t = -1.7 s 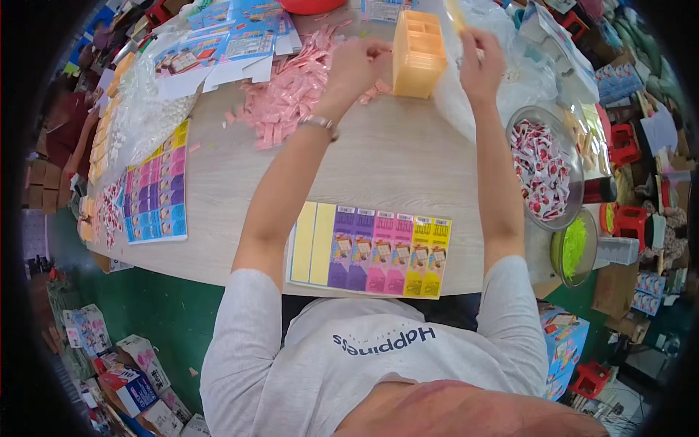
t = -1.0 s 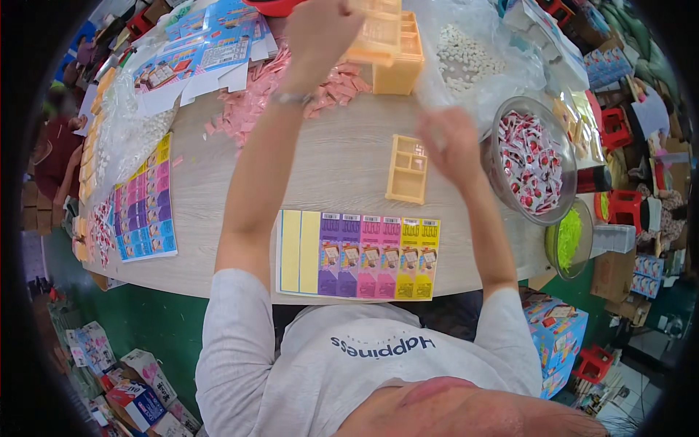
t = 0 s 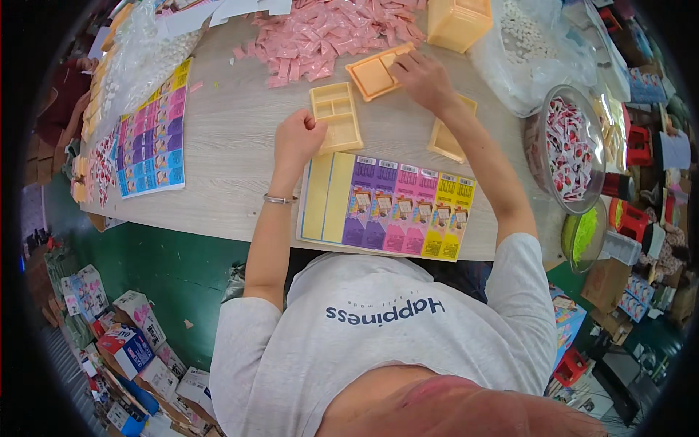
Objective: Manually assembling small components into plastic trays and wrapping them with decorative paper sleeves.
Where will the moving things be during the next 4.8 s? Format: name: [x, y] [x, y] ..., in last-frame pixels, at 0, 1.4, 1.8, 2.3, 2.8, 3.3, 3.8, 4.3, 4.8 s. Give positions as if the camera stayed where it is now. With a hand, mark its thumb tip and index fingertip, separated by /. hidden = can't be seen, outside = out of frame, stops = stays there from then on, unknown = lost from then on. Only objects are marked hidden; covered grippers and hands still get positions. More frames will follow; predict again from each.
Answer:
yellow plastic compartment tray: hidden hidden hidden hidden hidden hidden [473, 144] [431, 79] [431, 79]
small stack of orange-yellow trays: [381, 72] [446, 60] [394, 133] [394, 165] [345, 153] [370, 162] [336, 155] [391, 114] [382, 124]
left hand: [319, 123]/[310, 132] [373, 102]/[347, 73] [407, 159]/[402, 138] [401, 162]/[413, 150] [305, 134]/[356, 120] [344, 146]/[383, 140] [304, 137]/[346, 122] [399, 94]/[409, 105] [362, 89]/[406, 97]
right hand: [401, 81]/[388, 64] [466, 34]/[408, 32] [474, 124]/[444, 111] [415, 150]/[420, 150] [424, 95]/[432, 99] [387, 147]/[390, 144] [491, 139]/[494, 143] [481, 113]/[486, 116] [452, 121]/[454, 118]

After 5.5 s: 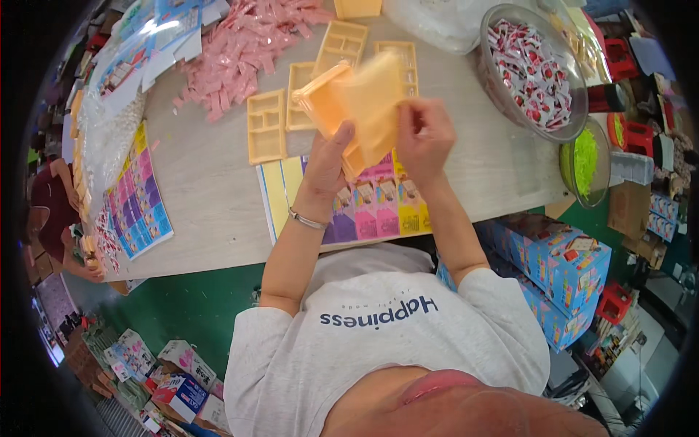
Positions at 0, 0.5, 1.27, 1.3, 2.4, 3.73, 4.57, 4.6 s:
yellow plastic compartment tray: [341, 50] [341, 50] [341, 50] [341, 50] [355, 92] [333, 94] stops
yellow plastic compartment tray: [375, 101] [439, 71] [434, 73] [434, 72] [444, 90] [431, 85] stops
small stack of orange-yellow trays: [331, 107] hidden hidden hidden hidden outside [377, 11] outside
left hand: [340, 110]/[351, 89] outside outside outside [405, 136]/[380, 93] [352, 132]/[343, 97] [355, 67]/[357, 62] [343, 66]/[339, 58]
right hand: [405, 101]/[406, 103] [456, 80]/[461, 85] [455, 83]/[461, 87] [454, 81]/[461, 86] [467, 93]/[474, 97] [394, 8]/outside [389, 23]/[386, 19] [390, 1]/outside

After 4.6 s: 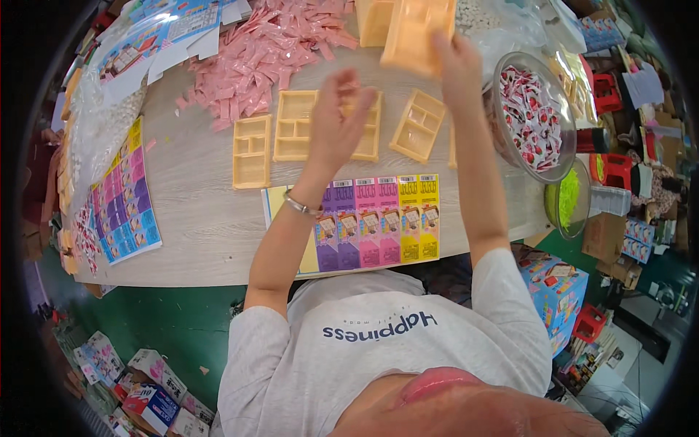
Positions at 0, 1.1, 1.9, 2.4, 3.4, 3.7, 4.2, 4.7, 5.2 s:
yellow plastic compartment tray: [418, 127] [418, 127] [418, 127] [403, 135] [394, 129] stops
yellow plastic compartment tray: [296, 126] [302, 120] [305, 120] [318, 123] [310, 128] [310, 128] [310, 128] [297, 142] [301, 126]
yellow plastic compartment tray: [457, 142] [457, 142] [457, 142] [457, 142] [447, 138] [449, 150] [437, 127] stops
left hand: [373, 98]/[367, 88] [345, 142]/[340, 110] [325, 144]/[315, 109] [348, 153]/[329, 107] [290, 168]/[265, 127] [285, 157]/[267, 120] [310, 159]/[305, 135] [257, 165]/[257, 145] [278, 159]/[256, 138]
right hand: [427, 42]/[424, 33] outside outside [401, 149]/[403, 116] [452, 146]/[457, 133] [465, 171]/[461, 166] [453, 147]/[443, 139] [298, 125]/[288, 121] [327, 122]/[332, 118]

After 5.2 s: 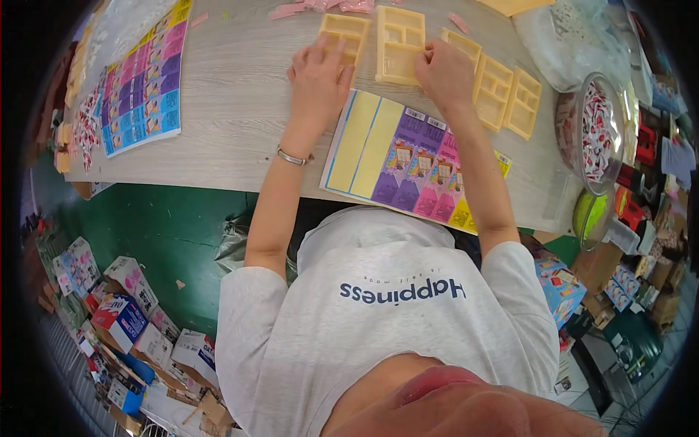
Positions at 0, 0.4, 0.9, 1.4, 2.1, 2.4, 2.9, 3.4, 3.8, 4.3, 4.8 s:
yellow plastic compartment tray: [341, 46] [343, 48] [359, 49] stops
yellow plastic compartment tray: [400, 46] [408, 50] [413, 52] [414, 54] [395, 51] stops
yellow plastic compartment tray: [458, 61] [458, 61] [458, 61] [458, 61] [439, 61] [433, 68] stops
handful of small white candies: hidden hidden hidden hidden hidden hidden [532, 113] [527, 123] [520, 121] [516, 121] [513, 114]
left hand: [356, 70]/[339, 41] [354, 64]/[332, 35] [410, 81]/[409, 42] [436, 90]/[435, 47] [467, 114]/[478, 68] [498, 122]/[511, 86] [505, 130]/[514, 95] [503, 146]/[519, 104] [506, 153]/[513, 101] [506, 156]/[522, 111] [497, 170]/[523, 126]
right hand: [423, 53]/[426, 52] [428, 56]/[437, 51] [514, 106]/[540, 93] [508, 92]/[539, 80] [539, 14]/[543, 19] [581, 19]/[577, 22] [551, 100]/[544, 96] [550, 112]/[542, 110] [542, 112]/[536, 108] [542, 136]/[538, 135] [505, 142]/[516, 142]

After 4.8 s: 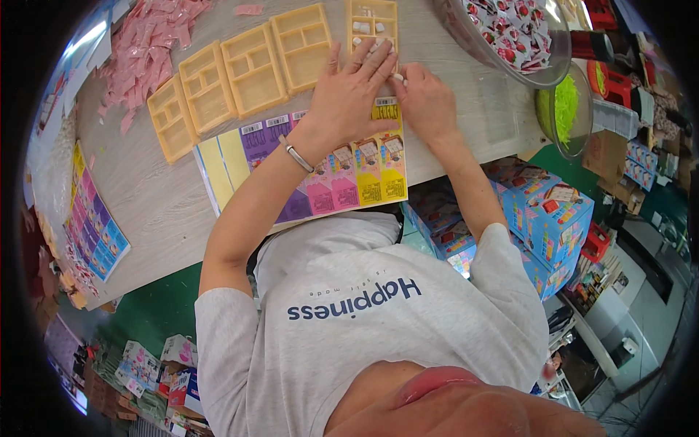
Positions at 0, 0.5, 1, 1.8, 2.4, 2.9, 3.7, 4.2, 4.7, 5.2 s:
handful of small white candies: [377, 48] [379, 54] [373, 52] [384, 58] [365, 58] stops
left hand: [394, 121]/[393, 54] [383, 97]/[376, 50] [376, 96]/[368, 50] [395, 102]/[387, 47] [370, 104]/[356, 99] [364, 94]/[359, 91] [311, 79]/[302, 77] [326, 85]/[312, 48] [332, 80]/[317, 30] [345, 99]/[320, 42]
right hand: [391, 82]/[406, 74] [441, 38]/[427, 43] [386, 63]/[384, 53] [380, 27]/[390, 22] [381, 12]/[370, 17] [354, 34]/[361, 24] [317, 63]/[290, 51] [348, 35]/[351, 26] outside outside

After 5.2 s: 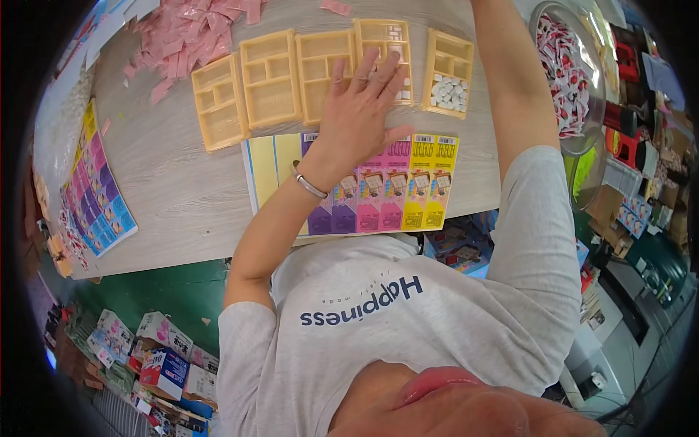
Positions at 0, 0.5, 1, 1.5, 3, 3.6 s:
left hand: [410, 127]/[401, 65] [365, 89]/[349, 49] [385, 93]/[389, 62] [412, 122]/[405, 68] [357, 67]/[356, 55] [325, 100]/[317, 63]
right hand: outside [388, 61]/[393, 54] [414, 45]/[404, 51] [418, 38]/[409, 36] [448, 55]/[431, 60] [397, 43]/[367, 50]

